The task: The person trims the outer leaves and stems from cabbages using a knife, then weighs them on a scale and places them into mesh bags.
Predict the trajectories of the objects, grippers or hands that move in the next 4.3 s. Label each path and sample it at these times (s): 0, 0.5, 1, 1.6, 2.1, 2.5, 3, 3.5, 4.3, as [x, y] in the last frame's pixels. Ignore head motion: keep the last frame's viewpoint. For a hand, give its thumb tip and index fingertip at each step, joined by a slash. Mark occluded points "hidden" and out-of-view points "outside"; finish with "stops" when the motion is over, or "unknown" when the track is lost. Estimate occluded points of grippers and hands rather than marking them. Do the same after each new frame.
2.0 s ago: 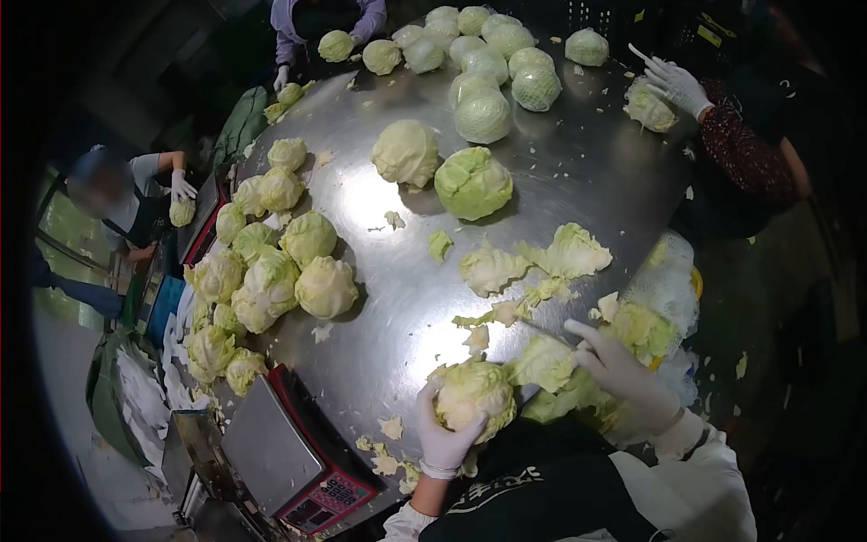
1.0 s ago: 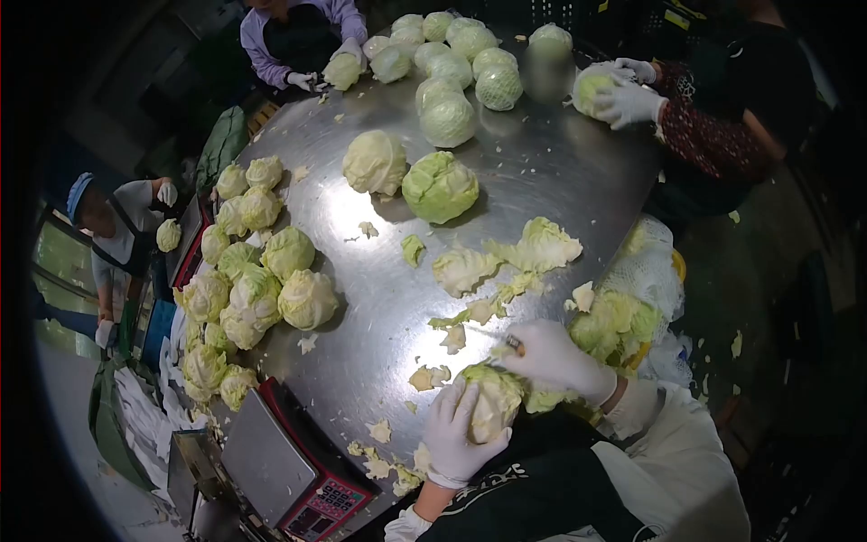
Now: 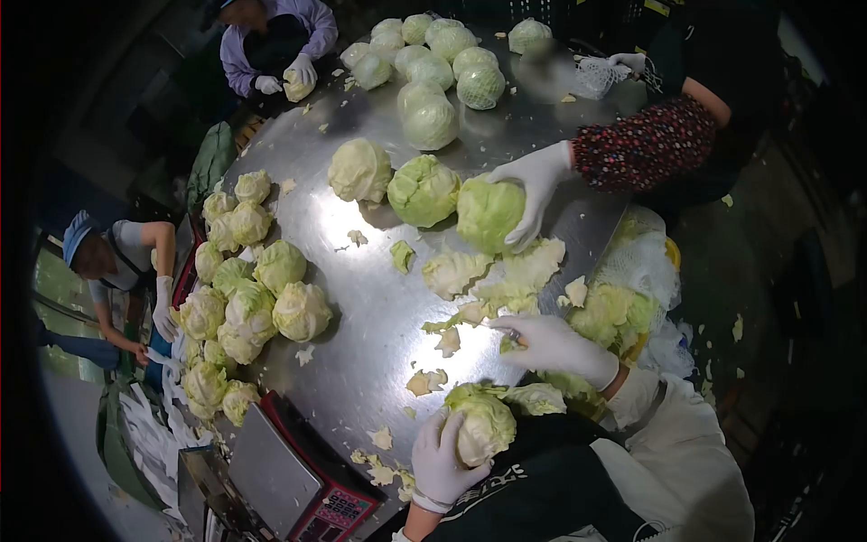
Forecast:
curved knife: [499, 329] [469, 323] [473, 356] [437, 406] [440, 397] [429, 395] [440, 403] [460, 379] [449, 345]
small pale green cabbage: [480, 424] [451, 432] [414, 429] [435, 408] [445, 404] [453, 406] [451, 406] [454, 403] [427, 414]
left hand: [490, 459]/[464, 415] [465, 468]/[430, 426] [426, 445]/[396, 411] [466, 430]/[425, 388] [469, 423]/[421, 371] [474, 426]/[437, 376] [474, 424]/[430, 377] [483, 420]/[432, 379] [428, 423]/[408, 398]
right hand: [506, 354]/[502, 333] [488, 350]/[490, 333] [487, 388]/[489, 381] [470, 417]/[448, 385] [481, 403]/[459, 380] [472, 396]/[438, 370] [479, 395]/[451, 375] [470, 400]/[467, 363] [456, 390]/[460, 370]

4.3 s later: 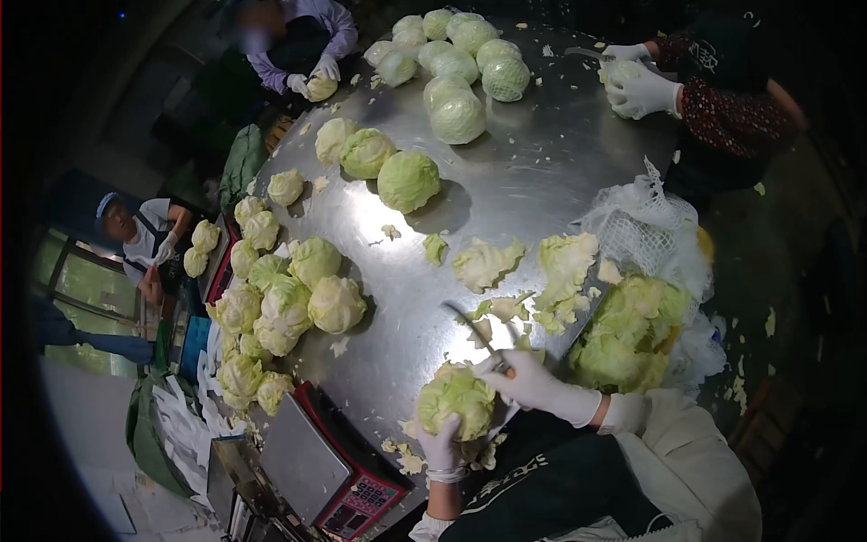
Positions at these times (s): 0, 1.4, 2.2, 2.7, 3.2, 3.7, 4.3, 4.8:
curved knife: [478, 336] [484, 372] [453, 400] [437, 315] [421, 223] [449, 334] [452, 376] [449, 388]
small pale green cabbage: [455, 404] [461, 398] [248, 424] [248, 427] [252, 433] stops
large green cabbage: [408, 182] [408, 182] [408, 182] [398, 187] [400, 283] [416, 370] [454, 399] [449, 388]
left hand: [455, 413]/[437, 389] [459, 432]/[400, 397] [250, 417]/[224, 428] [245, 397]/[221, 402] [361, 354]/[324, 303] [425, 398]/[363, 355] [446, 433]/[425, 400] [467, 399]/[409, 385]
right hand: [484, 381]/[489, 362] [494, 399]/[496, 403] [493, 434]/[483, 417] [380, 171]/[382, 156] [430, 267]/[426, 246] [452, 365]/[444, 353] [488, 387]/[468, 356] [499, 397]/[466, 377]

